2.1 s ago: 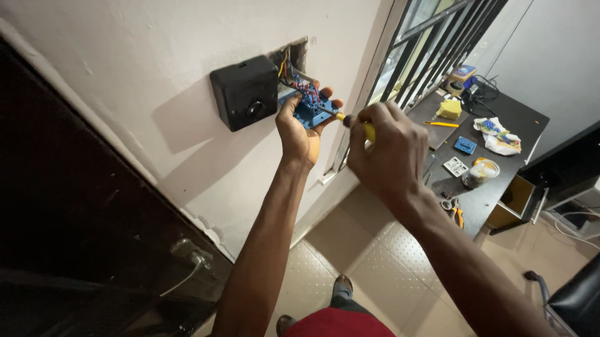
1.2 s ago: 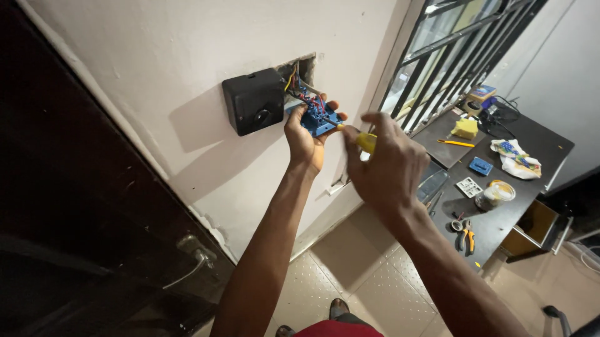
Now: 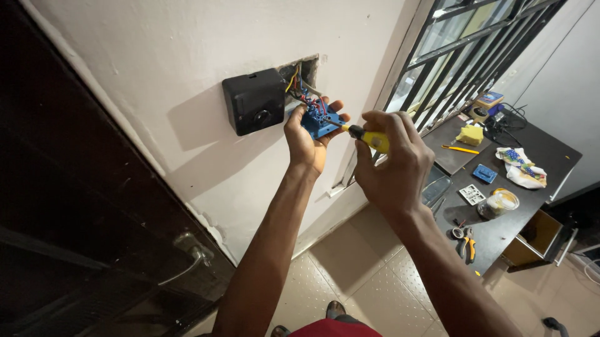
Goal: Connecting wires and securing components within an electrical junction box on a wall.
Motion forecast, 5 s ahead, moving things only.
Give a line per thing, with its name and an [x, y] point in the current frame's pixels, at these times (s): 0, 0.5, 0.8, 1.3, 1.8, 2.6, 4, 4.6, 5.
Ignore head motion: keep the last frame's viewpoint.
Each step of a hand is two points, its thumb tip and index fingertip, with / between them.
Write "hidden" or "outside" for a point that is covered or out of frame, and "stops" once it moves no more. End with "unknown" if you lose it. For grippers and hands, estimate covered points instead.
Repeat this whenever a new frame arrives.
blue switch plate: [322, 121] [321, 121] [323, 120] [332, 120] [323, 117] [316, 117] [309, 118] stops
yellow and black screwdriver: [357, 132] [403, 146] [410, 195] [404, 202] [402, 193] hidden hidden hidden hidden
left hand: [303, 106]/[325, 99] [302, 105]/[325, 102] [303, 106]/[328, 100] [310, 112]/[330, 107] [294, 107]/[316, 104] [305, 100]/[323, 107] [300, 102]/[316, 106] [299, 103]/[312, 111] [296, 104]/[311, 114]
right hand: [361, 139]/[368, 117] [407, 149]/[414, 144] [410, 193]/[404, 193] [406, 205]/[410, 204] [402, 196]/[404, 193] [328, 101]/[327, 98] [317, 103]/[318, 108] [315, 104]/[317, 113] [318, 108]/[322, 120]

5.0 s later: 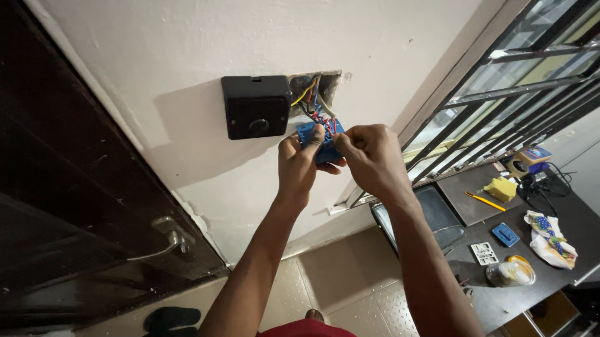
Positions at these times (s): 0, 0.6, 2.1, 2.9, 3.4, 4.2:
left hand: [319, 125]/[333, 139] [322, 127]/[332, 134] [305, 148]/[307, 151] [327, 143]/[336, 139] [329, 143]/[336, 137] [321, 123]/[339, 138]
right hand: [340, 136]/[342, 149] [343, 125]/[346, 150] [360, 153]/[361, 153] [336, 132]/[334, 128] [340, 124]/[336, 118] [340, 128]/[345, 124]

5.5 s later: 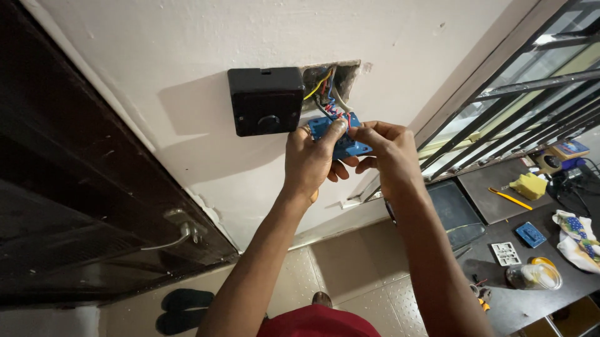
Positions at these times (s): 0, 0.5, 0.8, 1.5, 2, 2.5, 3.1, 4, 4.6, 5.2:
blue switch plate: [342, 137] [342, 139] [341, 139] [345, 139] [348, 145] [355, 146] [346, 143] stops
yellow and black screwdriver: hidden hidden hidden hidden hidden [431, 236] [428, 231] [389, 204] [376, 188] [370, 174]
bunch of red and blue wires: [336, 110] [336, 113] [336, 114] [338, 115] [336, 122] [340, 120] [335, 120] [343, 122] stops
left hand: [342, 120]/[351, 135] [341, 122]/[347, 135] [343, 122]/[349, 139] [343, 123]/[351, 140] [342, 130]/[348, 144] [342, 130]/[342, 138] [335, 129]/[331, 133] [351, 128]/[351, 141] [349, 131]/[348, 129] [350, 131]/[351, 132]
right hand: [355, 129]/[350, 137] [350, 127]/[350, 142] [356, 132]/[347, 138] [358, 138]/[349, 133] [403, 149]/[378, 159] [433, 245]/[439, 245] [426, 232]/[429, 239] [382, 209]/[388, 191] [371, 190]/[370, 179] [368, 173]/[378, 190]

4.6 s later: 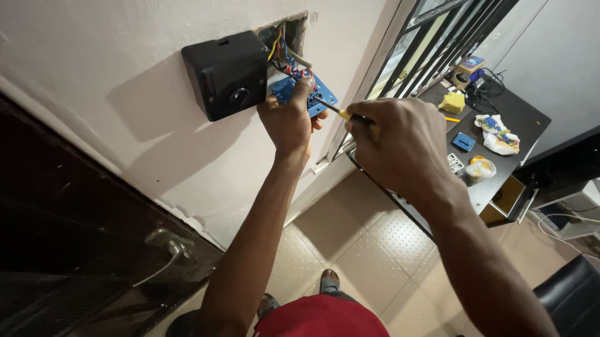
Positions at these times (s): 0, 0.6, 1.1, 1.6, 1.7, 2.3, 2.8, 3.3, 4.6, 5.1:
blue switch plate: [310, 95] [309, 94] [308, 95] [309, 92] [309, 93] [304, 92] [307, 92] [305, 93] [297, 94] [279, 88]
yellow and black screwdriver: [355, 119] [344, 110] [345, 113] [341, 113] [339, 114] [334, 110] [330, 106] [330, 104] hidden [375, 129]
bunch of red and blue wires: [298, 72] [297, 70] [297, 70] [294, 66] [294, 68] [289, 66] [292, 67] [292, 67] [293, 69] [287, 68]
left hand: [309, 77]/[306, 77] [310, 78]/[309, 80] [308, 75]/[308, 81] [308, 73]/[310, 91] [305, 72]/[309, 87] [303, 71]/[306, 89] [305, 74]/[306, 89] [303, 72]/[309, 87] [304, 80]/[304, 89] [293, 73]/[294, 92]
right hand: [353, 121]/[347, 113] [343, 109]/[356, 122] [346, 107]/[358, 126] [340, 114]/[357, 111] [345, 120]/[356, 107] [337, 114]/[345, 125] [337, 112]/[351, 117] [342, 104]/[356, 121] [327, 124]/[334, 119] [312, 109]/[315, 107]

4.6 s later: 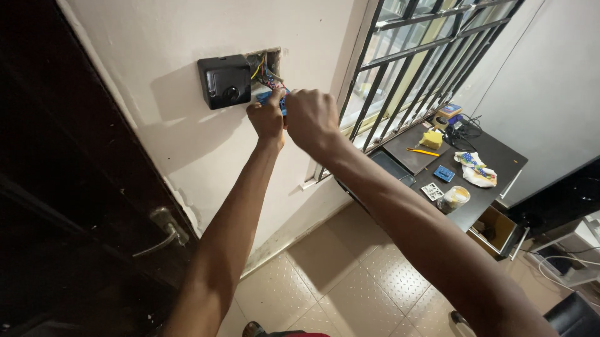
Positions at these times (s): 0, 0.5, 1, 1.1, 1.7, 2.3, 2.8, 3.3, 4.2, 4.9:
yellow and black screwdriver: hidden [331, 127] [329, 126] [328, 126] [325, 126] [324, 129] [326, 131] [328, 132] [329, 129] [316, 122]
left hand: [281, 91]/[282, 98] [277, 91]/[278, 105] [282, 94]/[282, 110] [280, 93]/[283, 104] [283, 97]/[281, 91] [287, 98]/[286, 109] [288, 98]/[289, 110] [285, 109]/[282, 116] [288, 102]/[285, 109] [284, 96]/[288, 108]
right hand: [293, 117]/[298, 114] [286, 110]/[288, 109] [290, 97]/[296, 104] [290, 98]/[297, 106] [284, 101]/[292, 110] [286, 104]/[290, 111] [281, 106]/[289, 117] [285, 112]/[285, 116] [286, 101]/[291, 112] [296, 109]/[301, 112]

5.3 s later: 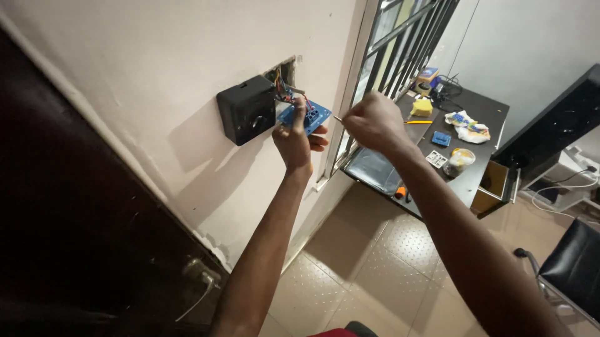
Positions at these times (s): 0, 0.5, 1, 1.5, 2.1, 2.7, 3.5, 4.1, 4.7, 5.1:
blue switch plate: [306, 116] [313, 105] [313, 105] [313, 105] [313, 105] [313, 105] [306, 100] [303, 91] [299, 87] [287, 92]
yellow and black screwdriver: [341, 121] [389, 170] [401, 179] [398, 169] [396, 161] [396, 161] [396, 161] hidden hidden hidden
bunch of red and blue wires: [289, 97] [306, 92] [306, 92] [306, 92] [306, 92] [306, 92] [293, 87] [291, 77] [286, 77] hidden
left hand: [300, 100]/[313, 113] [388, 166]/[386, 171] [399, 179]/[394, 180] [367, 195]/[360, 197] [344, 193]/[337, 192] [296, 127]/[283, 115] [304, 108]/[291, 87] [305, 93]/[288, 80] [300, 86]/[280, 84] [290, 96]/[278, 87]
right hand: [358, 121]/[351, 130] [389, 149]/[386, 146] [396, 172]/[393, 167] [394, 165]/[394, 160] [372, 163]/[368, 159] [319, 109]/[319, 77] [310, 99]/[307, 79] [310, 92]/[304, 70] [307, 83]/[295, 55] [301, 87]/[280, 76]

